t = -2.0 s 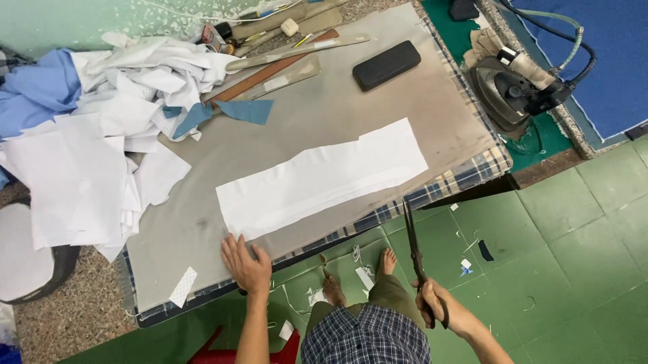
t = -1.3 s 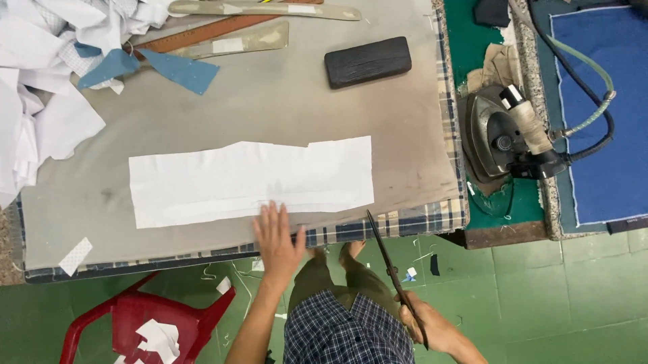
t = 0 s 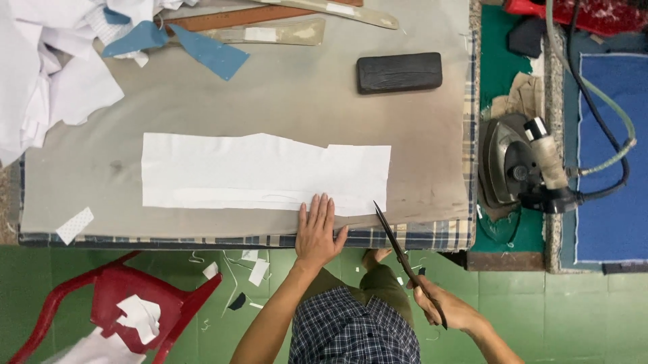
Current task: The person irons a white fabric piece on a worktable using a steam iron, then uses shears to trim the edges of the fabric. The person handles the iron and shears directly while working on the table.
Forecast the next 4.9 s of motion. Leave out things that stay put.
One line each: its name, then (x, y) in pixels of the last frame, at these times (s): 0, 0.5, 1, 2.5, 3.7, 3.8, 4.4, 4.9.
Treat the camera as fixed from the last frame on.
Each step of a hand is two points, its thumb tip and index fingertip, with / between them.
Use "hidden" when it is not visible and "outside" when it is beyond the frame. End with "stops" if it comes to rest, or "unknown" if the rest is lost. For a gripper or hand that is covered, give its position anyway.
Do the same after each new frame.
large black tailor's shears: (405, 263) (408, 238) (418, 220) (402, 191) (373, 186) (372, 184) (342, 185) (321, 183)
left hand: (348, 228)/(331, 199) (377, 223)/(348, 210) (375, 220)/(349, 208) (377, 218)/(346, 206) (348, 211)/(314, 203) (347, 211)/(315, 203) (346, 212)/(315, 204) (270, 204)/(238, 198)
right hand: (411, 288)/(404, 291) (422, 264)/(411, 261) (436, 242)/(437, 246) (422, 199)/(423, 206) (393, 197)/(399, 200) (391, 195)/(394, 198) (361, 200)/(373, 200) (339, 195)/(350, 197)

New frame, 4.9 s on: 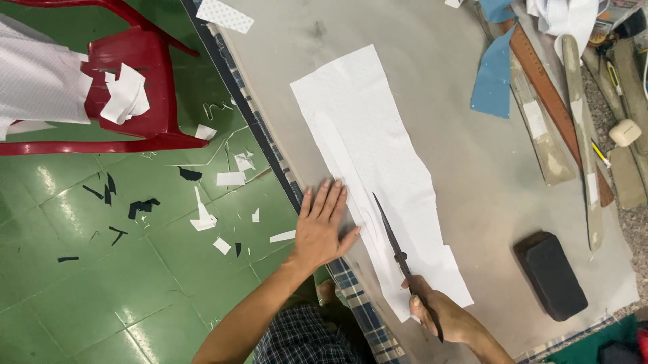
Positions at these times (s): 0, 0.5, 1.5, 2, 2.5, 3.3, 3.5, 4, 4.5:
large black tailor's shears: (402, 261) (399, 254) (381, 211) (376, 197) (364, 170) (360, 132) (407, 141) (391, 312) (378, 320)
long white fabric collar strip: (356, 202) (356, 202) (356, 202) (356, 202) (356, 202) (356, 202) (356, 202) (364, 191) (423, 157)
left hand: (361, 228)/(346, 187) (360, 224)/(346, 187) (358, 221)/(344, 185) (357, 218)/(344, 185) (355, 218)/(345, 185) (324, 195)/(308, 159) (279, 113)/(286, 112) (337, 90)/(342, 83) (461, 201)/(444, 196)
right hand: (410, 297)/(402, 295) (406, 292)/(405, 297) (386, 243)/(383, 248) (379, 227)/(381, 237) (366, 199)/(369, 209) (362, 160)/(370, 180) (408, 178)/(386, 191) (368, 337)/(357, 289) (334, 345)/(339, 306)

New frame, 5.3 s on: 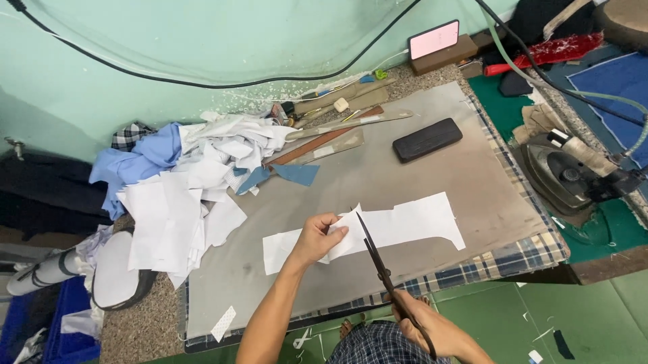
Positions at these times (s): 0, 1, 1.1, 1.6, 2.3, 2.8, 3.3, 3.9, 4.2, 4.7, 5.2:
large black tailor's shears: (386, 278) (370, 269) (370, 269) (379, 277) (381, 273) (363, 271) (371, 272) (375, 272) (379, 273) (392, 268) (464, 220)
long white fabric collar strip: (344, 235) (342, 236) (342, 236) (334, 237) (337, 240) (335, 238) (338, 242) (335, 241) (333, 243) (342, 238) (328, 153)
left hand: (347, 228)/(338, 237) (337, 229)/(333, 247) (339, 229)/(331, 249) (335, 231)/(317, 244) (337, 233)/(329, 242) (325, 226)/(326, 245) (331, 227)/(323, 249) (331, 229)/(321, 245) (331, 232)/(318, 242) (344, 220)/(341, 228) (246, 153)/(248, 152)
right hand: (394, 318)/(382, 304) (375, 310)/(364, 301) (377, 312)/(365, 302) (392, 317)/(383, 311) (394, 316)/(381, 304) (373, 313)/(359, 301) (379, 312)/(367, 303) (387, 313)/(375, 302) (395, 313)/(385, 305) (404, 304)/(397, 302) (457, 252)/(459, 250)

